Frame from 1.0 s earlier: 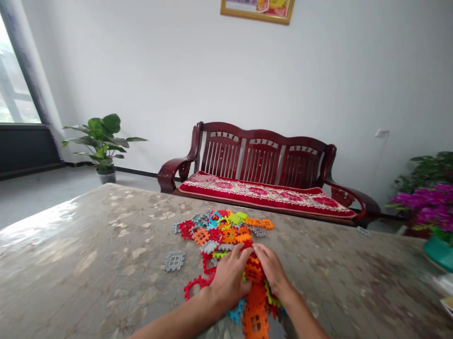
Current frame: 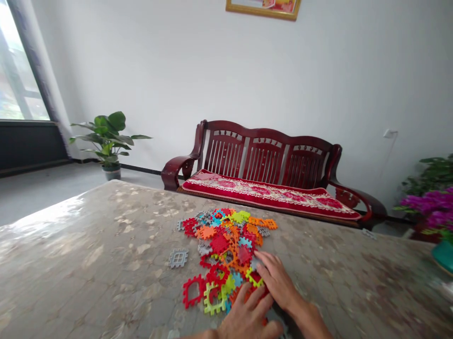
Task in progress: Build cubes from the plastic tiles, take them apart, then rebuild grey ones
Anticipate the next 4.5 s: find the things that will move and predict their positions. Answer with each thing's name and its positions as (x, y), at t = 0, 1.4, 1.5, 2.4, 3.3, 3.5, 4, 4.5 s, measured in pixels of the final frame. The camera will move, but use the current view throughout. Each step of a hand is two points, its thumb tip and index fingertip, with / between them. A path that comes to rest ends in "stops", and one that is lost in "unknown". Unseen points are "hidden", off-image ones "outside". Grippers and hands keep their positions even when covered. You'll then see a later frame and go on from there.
pile of colourful plastic tiles: (228, 256) (222, 241) (222, 239) (227, 240) (224, 255) (223, 256) (229, 253) (232, 259)
left hand: (274, 334)/(279, 321) (217, 223)/(218, 205) (217, 227)/(222, 208) (238, 223)/(242, 214) (189, 301)/(207, 259) (203, 307)/(215, 254) (210, 261)/(222, 243) (235, 308)/(249, 280)
right hand: (259, 263)/(255, 253) (258, 217)/(258, 213) (253, 218)/(252, 213) (243, 215)/(242, 209) (234, 223)/(233, 221) (229, 228)/(229, 224) (230, 229)/(226, 224) (263, 230)/(261, 224)

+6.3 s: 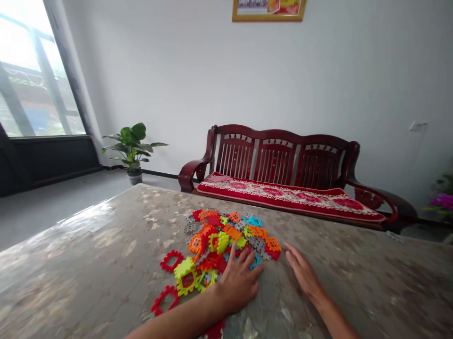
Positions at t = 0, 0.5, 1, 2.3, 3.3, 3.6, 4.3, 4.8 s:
pile of colourful plastic tiles: (223, 245) (204, 239) (204, 242) (200, 236) (176, 241) (178, 238) (180, 242) (182, 244)
red frame tile: (166, 301) (158, 302) (151, 302) (124, 289) stops
solid blue tile: hidden (293, 320) (293, 320) hidden hidden hidden hidden (302, 327)
left hand: (262, 285)/(264, 269) (228, 276)/(236, 268) outside/(224, 298) (296, 253)/(284, 234) (244, 240)/(240, 235) (270, 230)/(265, 220) (237, 215)/(229, 208) outside
right hand: (287, 252)/(283, 245) (282, 236)/(277, 234) (284, 243)/(278, 240) (316, 242)/(311, 239) (305, 242)/(302, 239) (304, 241)/(301, 239) (302, 241)/(300, 239) (312, 243)/(312, 241)

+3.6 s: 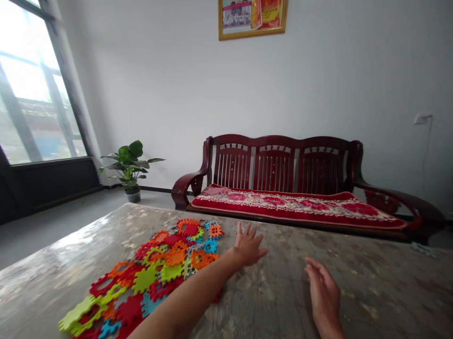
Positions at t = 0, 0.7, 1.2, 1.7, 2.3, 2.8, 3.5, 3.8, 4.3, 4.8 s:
pile of colourful plastic tiles: (156, 268) (156, 274) (156, 279) (147, 283) (137, 285) stops
solid blue tile: hidden hidden outside (216, 315) (206, 301) stops
left hand: (267, 250)/(262, 237) (229, 234)/(221, 225) outside outside/(236, 304) outside outside outside outside outside outside
right hand: (308, 265)/(306, 260) (306, 264)/(305, 260) (319, 267)/(319, 263) (303, 273)/(297, 263) (287, 302)/(291, 281) (291, 308)/(293, 286) (294, 309)/(294, 287) (294, 309)/(293, 287) (293, 308)/(295, 288) (292, 297)/(294, 278)

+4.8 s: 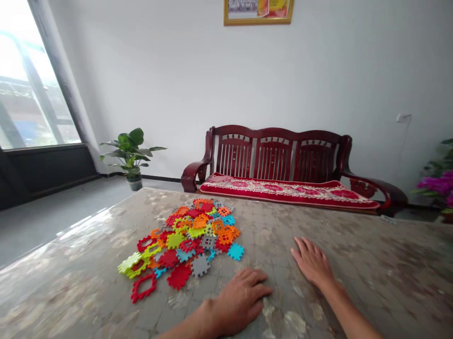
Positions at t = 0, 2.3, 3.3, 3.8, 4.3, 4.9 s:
pile of colourful plastic tiles: (185, 240) (185, 240) (195, 240) (202, 242) (218, 244) (250, 243)
solid blue tile: (236, 251) (236, 251) (236, 251) (236, 251) (267, 264) (289, 270)
left hand: (265, 308)/(276, 296) (262, 295)/(252, 298) (173, 228)/(174, 223) (187, 235)/(188, 226) (203, 241)/(205, 231) (238, 246)/(241, 233)
right hand: (295, 251)/(296, 240) (295, 242)/(294, 233) (295, 239)/(294, 234) stops

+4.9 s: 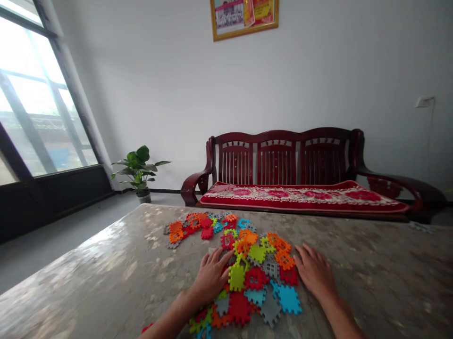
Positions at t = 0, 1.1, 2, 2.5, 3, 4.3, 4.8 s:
pile of colourful plastic tiles: (244, 264) hidden (254, 264) (254, 263) (253, 259) (251, 264) (249, 268)
red frame tile: (147, 330) hidden hidden hidden (207, 290) stops
solid blue tile: (289, 299) (318, 311) stops
right hand: (297, 256)/(296, 247) (301, 247)/(296, 242) (302, 247)/(298, 243) (303, 247)/(298, 243) (312, 244)/(306, 242) stops

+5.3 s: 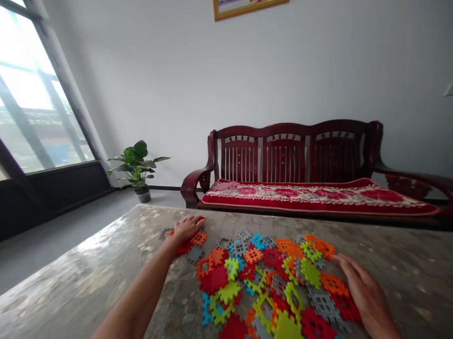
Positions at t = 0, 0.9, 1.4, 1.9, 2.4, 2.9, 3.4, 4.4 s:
pile of colourful plastic tiles: (263, 281) (259, 285) (266, 291) (263, 280) (265, 293) (267, 297) (271, 292) (270, 281)
left hand: (203, 221)/(203, 218) (193, 241)/(198, 234) (219, 235)/(223, 237) (238, 224)/(239, 222) (266, 235)/(266, 231) outside/(304, 327) outside/(302, 310) (281, 301)/(283, 292)
right hand: (343, 261)/(334, 258) (343, 259)/(334, 257) (351, 261)/(339, 255) (318, 238)/(313, 235) (291, 242)/(287, 235) (300, 311)/(292, 273) (325, 334)/(308, 282) (303, 325)/(282, 276)

